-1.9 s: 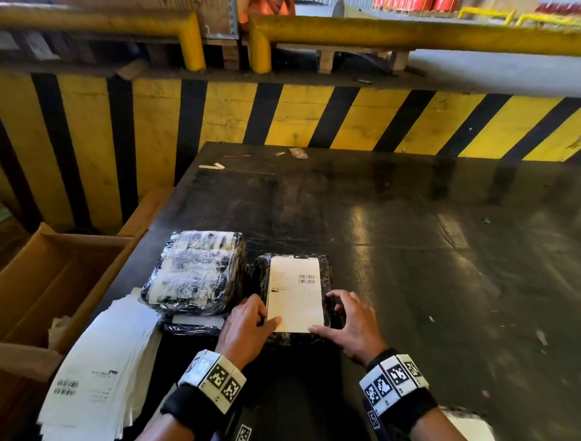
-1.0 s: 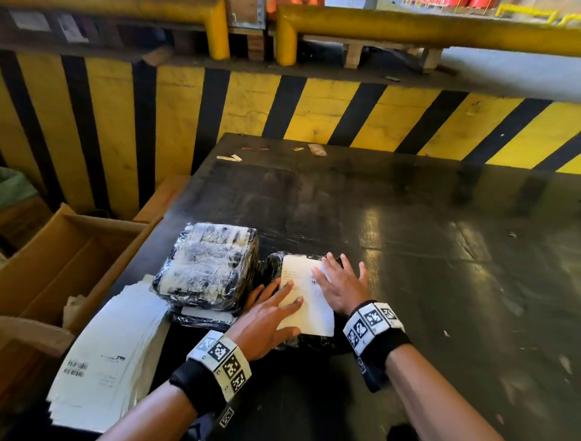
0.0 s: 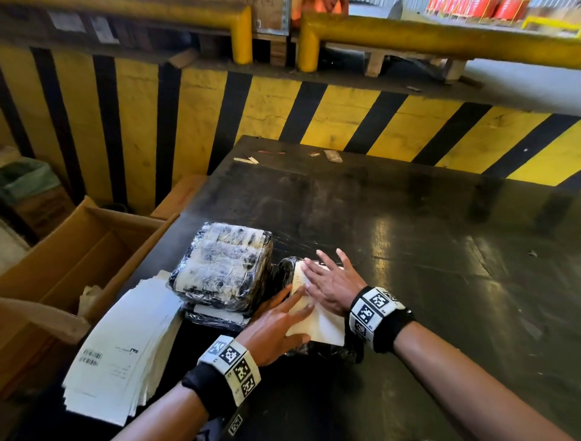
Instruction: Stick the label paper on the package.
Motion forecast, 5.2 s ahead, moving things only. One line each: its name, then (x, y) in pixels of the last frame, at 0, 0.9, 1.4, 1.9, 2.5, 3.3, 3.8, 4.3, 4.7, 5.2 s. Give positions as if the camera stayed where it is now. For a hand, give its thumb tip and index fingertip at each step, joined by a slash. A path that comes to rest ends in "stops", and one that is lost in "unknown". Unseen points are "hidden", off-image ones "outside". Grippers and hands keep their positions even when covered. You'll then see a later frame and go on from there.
left hand: (309, 334)/(315, 300) (309, 336)/(315, 301) (314, 298)/(326, 288) (313, 303)/(324, 291) (313, 307)/(322, 291) (280, 355)/(300, 333) (306, 328)/(317, 308) (311, 305)/(324, 288) (303, 298)/(302, 300) (306, 291)/(314, 278)
right hand: (306, 283)/(302, 263) (339, 305)/(327, 284) (338, 327)/(334, 311) (331, 363)/(330, 340) (328, 384)/(328, 351) (329, 307)/(325, 283) stops

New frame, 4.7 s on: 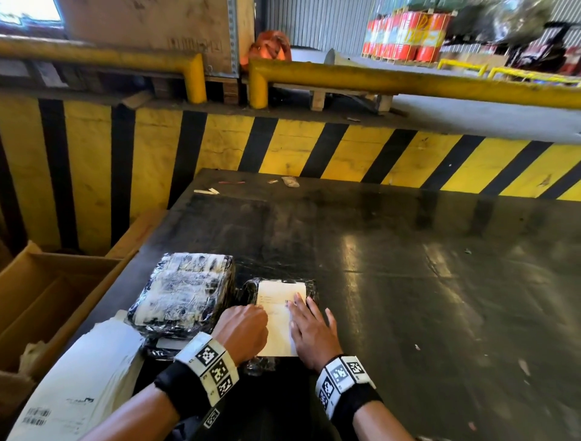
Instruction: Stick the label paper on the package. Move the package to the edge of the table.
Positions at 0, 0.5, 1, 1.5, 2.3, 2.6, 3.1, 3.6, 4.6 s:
black plastic-wrapped package: (279, 318) (279, 318) (279, 318) (280, 319) (283, 328) (318, 392) outside outside hidden
white barcode label: (279, 317) (279, 317) (279, 317) (280, 317) (282, 326) (318, 388) outside outside hidden
left hand: (266, 315)/(266, 318) (270, 309)/(277, 295) (270, 303)/(271, 279) (269, 327)/(245, 301) (268, 338)/(245, 309) (301, 412)/(266, 353) outside outside (35, 431)/(50, 384)
right hand: (292, 319)/(288, 297) (292, 319)/(287, 298) (291, 318)/(286, 299) (293, 329)/(313, 300) (299, 338)/(323, 310) (345, 399)/(374, 355) outside outside (104, 402)/(124, 360)

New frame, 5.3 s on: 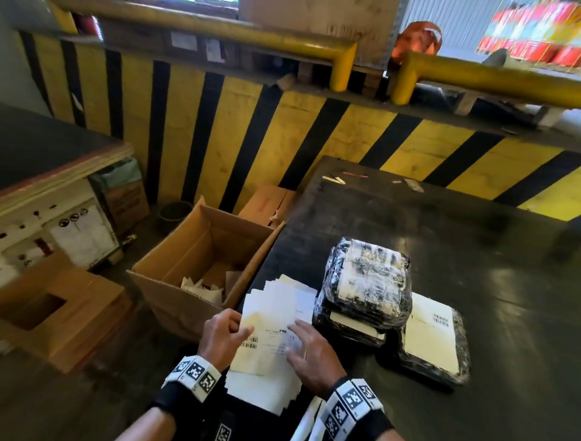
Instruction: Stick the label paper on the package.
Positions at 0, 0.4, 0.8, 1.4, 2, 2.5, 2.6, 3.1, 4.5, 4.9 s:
white barcode label: (265, 335) (256, 325) (282, 287) (297, 299) (311, 302) (275, 281) (275, 269) (289, 225) (476, 326) (474, 358)
white label backing paper: hidden hidden hidden hidden (340, 304) (373, 304) (392, 303) (312, 398) hidden hidden
left hand: (254, 331)/(245, 324) (249, 317)/(244, 315) (264, 278)/(265, 278) (285, 279)/(275, 267) (287, 279)/(287, 290) (242, 272)/(240, 280) (237, 266)/(238, 275) (260, 253)/(264, 251) (461, 318)/(466, 303) (477, 345)/(495, 326)
right hand: (284, 344)/(287, 319) (292, 339)/(294, 321) (313, 329)/(309, 336) (331, 313)/(323, 318) (348, 318)/(344, 321) (448, 317)/(445, 318) (467, 322)/(459, 317) (326, 378)/(329, 386) (530, 348)/(526, 341) (508, 367)/(511, 367)

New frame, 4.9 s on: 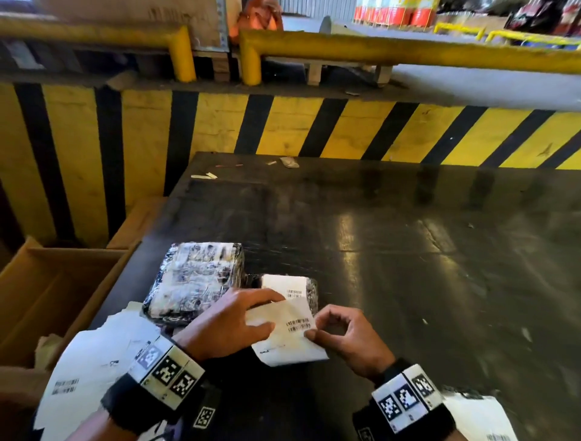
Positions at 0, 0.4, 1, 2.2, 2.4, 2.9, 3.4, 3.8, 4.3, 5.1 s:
white barcode label: (286, 332) (300, 304) (295, 327) (285, 356) (285, 356) (285, 356) (285, 355) (283, 357) (283, 358) (280, 361)
left hand: (275, 322)/(287, 297) (285, 307)/(288, 308) (282, 324)/(276, 321) (265, 346)/(263, 354) (265, 347)/(264, 355) (265, 347)/(265, 356) (266, 350)/(263, 360) (265, 348)/(260, 359) (268, 365)/(258, 359) (273, 394)/(284, 352)
right hand: (307, 332)/(316, 329) (317, 305)/(320, 305) (309, 325)/(313, 328) (305, 344)/(309, 347) (304, 345)/(308, 346) (304, 346)/(309, 348) (303, 342)/(312, 351) (304, 345)/(320, 357) (300, 380)/(320, 372) (282, 368)/(295, 336)

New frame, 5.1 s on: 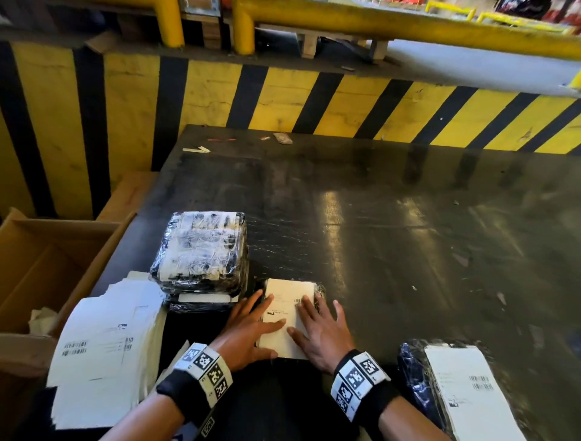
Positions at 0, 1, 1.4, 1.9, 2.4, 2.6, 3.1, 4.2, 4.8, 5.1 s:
left hand: (279, 350)/(288, 314) (275, 352)/(282, 318) (274, 350)/(282, 317) (276, 352)/(281, 317) (285, 342)/(287, 314) (265, 358)/(286, 333) (265, 362)/(275, 352) (241, 373)/(260, 366) (248, 360)/(259, 355) (273, 334)/(283, 319)
right hand: (289, 326)/(297, 300) (284, 288)/(281, 281) (261, 288)/(268, 275) (309, 320)/(305, 296) (309, 338)/(312, 342) (298, 350)/(303, 329) (286, 378)/(296, 359) (295, 328)/(303, 301) (291, 334)/(297, 301) (293, 336)/(296, 302)

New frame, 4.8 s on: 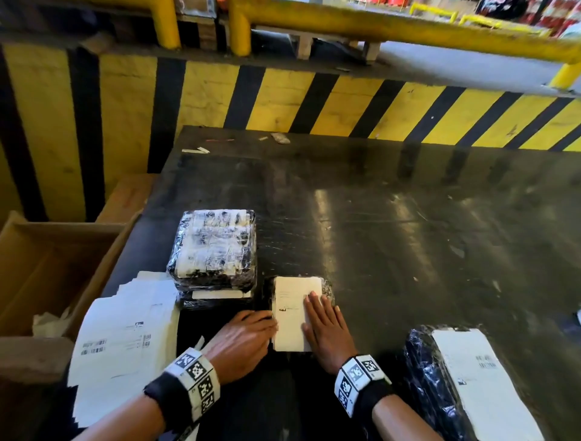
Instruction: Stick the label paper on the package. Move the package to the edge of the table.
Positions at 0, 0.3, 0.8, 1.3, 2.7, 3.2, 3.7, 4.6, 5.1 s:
black plastic-wrapped package: (300, 316) (300, 316) (300, 316) (300, 316) (322, 313) (466, 347) (508, 388) (527, 399) hidden
white barcode label: (297, 313) (297, 313) (297, 313) (297, 313) (322, 310) (472, 345) (512, 386) (530, 395) hidden
left hand: (265, 352)/(274, 347) (287, 326)/(294, 313) (292, 319)/(290, 317) (288, 304)/(279, 282) (303, 310)/(282, 278) (445, 344)/(411, 304) (509, 396)/(448, 352) (362, 393)/(320, 334) (108, 346)/(98, 321)
right hand: (306, 325)/(308, 294) (308, 327)/(306, 296) (309, 325)/(305, 295) (311, 327)/(306, 295) (340, 324)/(361, 293) (490, 354)/(496, 317) (520, 385)/(515, 343) (362, 369)/(356, 318) (141, 346)/(149, 308)

